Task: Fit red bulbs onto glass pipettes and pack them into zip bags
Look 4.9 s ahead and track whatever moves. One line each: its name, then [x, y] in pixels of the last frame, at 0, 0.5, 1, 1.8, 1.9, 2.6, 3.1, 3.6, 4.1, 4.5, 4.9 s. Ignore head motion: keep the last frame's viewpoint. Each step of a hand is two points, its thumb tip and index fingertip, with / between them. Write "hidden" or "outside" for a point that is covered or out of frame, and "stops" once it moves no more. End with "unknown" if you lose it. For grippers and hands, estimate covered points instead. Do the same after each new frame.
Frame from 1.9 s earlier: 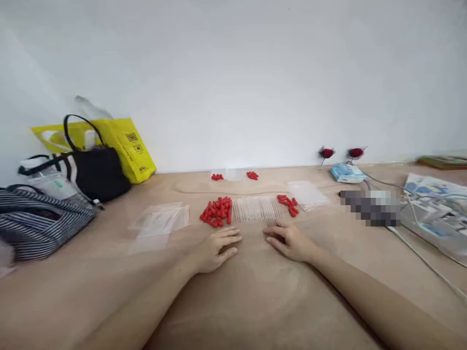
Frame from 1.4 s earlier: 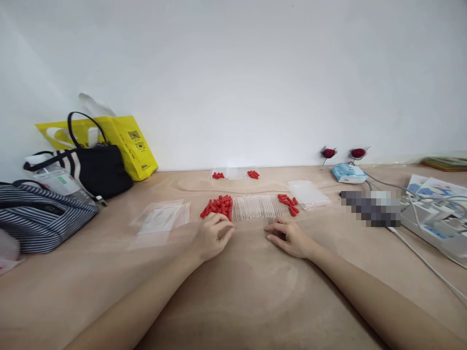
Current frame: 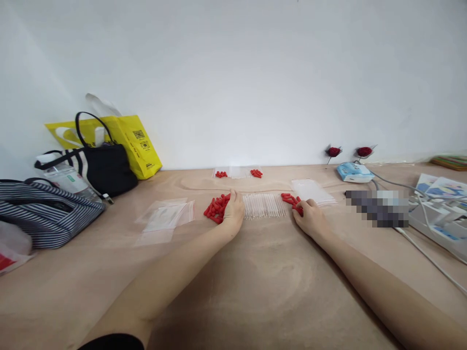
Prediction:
red rubber bulb: [299, 209] [298, 209] [295, 207] [260, 228] [259, 227] [261, 226] [261, 230] [261, 232] [266, 225] [265, 231] [265, 231]
glass pipette: hidden hidden [244, 198] [246, 230] [250, 231] [251, 228] [253, 230] [252, 233] [251, 227] [251, 231] [251, 232]
left hand: [238, 207]/[246, 200] [238, 208]/[236, 204] [239, 207]/[236, 209] [243, 234]/[244, 228] [248, 232]/[249, 231] [249, 229]/[250, 231] [251, 231]/[252, 233] [251, 233]/[252, 239] [245, 228]/[248, 228] [245, 231]/[249, 232] [245, 232]/[248, 233]
right hand: [295, 209]/[295, 210] [293, 209]/[293, 211] [292, 208]/[291, 206] [260, 232]/[255, 228] [260, 231]/[255, 228] [260, 231]/[257, 230] [258, 234]/[257, 234] [256, 237]/[256, 237] [262, 229]/[262, 228] [260, 233]/[260, 234] [259, 234]/[259, 234]

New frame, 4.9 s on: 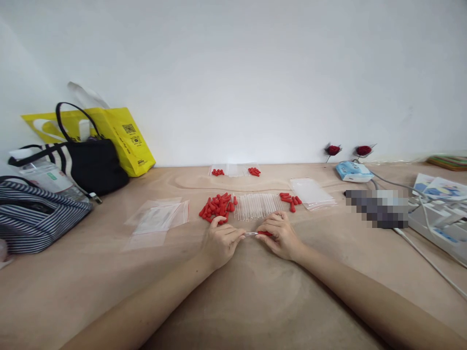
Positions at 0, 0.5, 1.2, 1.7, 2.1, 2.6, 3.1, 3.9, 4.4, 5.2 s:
red rubber bulb: [263, 234] [264, 234] [265, 230] [263, 231] [263, 219] [297, 183] [294, 193] stops
glass pipette: [249, 234] [250, 235] [250, 231] [249, 232] [249, 226] [301, 202] [301, 206] hidden hidden [303, 208]
red rubber bulb: hidden hidden hidden hidden hidden hidden hidden hidden [297, 204] [262, 228]
left hand: [243, 235]/[246, 235] [243, 236]/[247, 236] [244, 234]/[247, 230] [243, 233]/[243, 236] [244, 229]/[244, 233] [245, 233]/[246, 231] [244, 234]/[246, 234] [229, 220]/[228, 219] [243, 220]/[241, 219] [239, 215]/[237, 219]
right hand: [257, 237]/[257, 236] [257, 237]/[257, 238] [258, 236]/[259, 231] [258, 235]/[257, 234] [255, 227]/[258, 224] [296, 193]/[298, 189] [298, 197]/[301, 199] [297, 200]/[297, 203] [297, 202]/[298, 205] [268, 232]/[265, 230]

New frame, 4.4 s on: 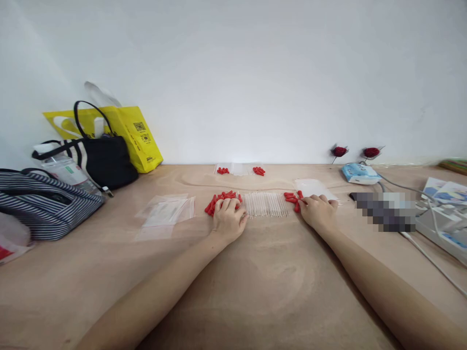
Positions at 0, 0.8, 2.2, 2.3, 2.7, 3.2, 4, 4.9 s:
red rubber bulb: [301, 203] [266, 226] [270, 225] [268, 226] [262, 228] [263, 233] stops
glass pipette: hidden [245, 204] [250, 227] [249, 225] [252, 227] [254, 231] stops
left hand: [247, 216]/[245, 216] [243, 212]/[242, 216] [244, 226]/[249, 225] [243, 225]/[248, 223] [244, 226]/[250, 227] [246, 230]/[252, 234] [247, 233]/[254, 236] [250, 233]/[248, 237]
right hand: [301, 201]/[302, 204] [272, 229]/[269, 227] [268, 228]/[265, 228] [267, 228]/[265, 228] [263, 230]/[258, 229] [261, 235]/[258, 236] [257, 236]/[257, 236] [262, 235]/[260, 236]

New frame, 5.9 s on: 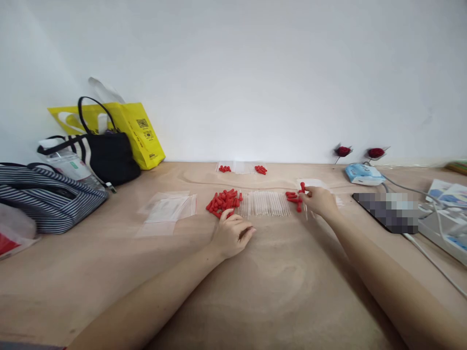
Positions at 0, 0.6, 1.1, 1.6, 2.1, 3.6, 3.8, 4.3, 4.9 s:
red rubber bulb: [299, 207] [299, 207] [289, 208] [268, 230] [268, 230] [269, 226] [269, 225] [269, 231] [269, 229]
left hand: [253, 229]/[254, 230] [251, 228]/[251, 229] [245, 213]/[243, 212] [251, 200]/[247, 199] [248, 197]/[249, 197] [252, 226]/[251, 228] [253, 226]/[252, 227] [253, 230]/[253, 235] [257, 230]/[259, 229]
right hand: [302, 194]/[302, 196] [296, 204]/[306, 207] [290, 213]/[294, 219] [269, 233]/[267, 233] [268, 233]/[267, 234] [266, 229]/[263, 229] [266, 229]/[263, 228] [264, 234]/[262, 235] [264, 231]/[262, 230]

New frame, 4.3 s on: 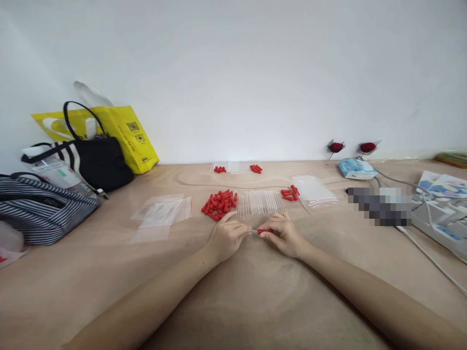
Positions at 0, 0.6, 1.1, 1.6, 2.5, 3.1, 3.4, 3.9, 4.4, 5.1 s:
red rubber bulb: [264, 231] [264, 229] [263, 230] [262, 233] [267, 220] [278, 189] [299, 184] [298, 189] stops
glass pipette: [253, 231] [254, 230] [253, 230] [252, 233] [253, 222] [270, 206] [303, 202] hidden hidden [305, 203]
red rubber bulb: hidden hidden hidden hidden hidden hidden hidden [292, 198] [291, 203] [270, 224]
left hand: [249, 231]/[249, 236] [253, 230]/[255, 230] [251, 232]/[253, 231] [252, 233]/[254, 234] [249, 226]/[251, 226] [252, 232]/[252, 221] [246, 228]/[246, 224] [246, 229]/[245, 226] [241, 225]/[240, 221] [244, 216]/[242, 216]
right hand: [260, 234]/[258, 235] [260, 231]/[258, 230] [260, 234]/[258, 231] [258, 236]/[256, 236] [261, 223]/[261, 216] [272, 198]/[269, 201] [300, 191]/[305, 189] [300, 194]/[303, 197] [299, 199]/[296, 201] [282, 228]/[270, 225]

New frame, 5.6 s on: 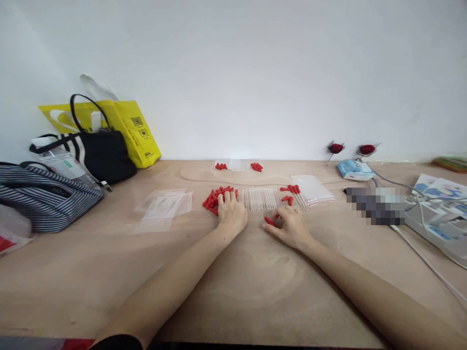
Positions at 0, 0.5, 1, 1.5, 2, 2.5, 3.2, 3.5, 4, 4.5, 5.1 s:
red rubber bulb: [270, 222] [269, 220] [267, 222] [266, 223] [264, 226] [261, 228] [261, 227] [264, 223] [262, 226] [265, 223] [266, 220]
glass pipette: hidden [243, 200] [240, 226] [248, 223] [250, 225] [251, 227] [251, 227] [252, 223] [251, 225] [252, 223] [252, 222]
left hand: [244, 209]/[239, 206] [241, 207]/[240, 209] [229, 223]/[228, 221] [244, 222]/[242, 225] [247, 224]/[249, 225] [248, 226]/[249, 228] [250, 226]/[250, 229] [251, 225]/[251, 225] stops
right hand: [265, 226]/[272, 223] [268, 222]/[270, 219] [266, 225]/[264, 224] [265, 224]/[265, 226] [261, 228]/[257, 227] [259, 231]/[257, 231] [256, 230]/[256, 230] [258, 226]/[259, 226] [259, 229]/[256, 228] [260, 226]/[260, 225] [261, 225]/[261, 214]

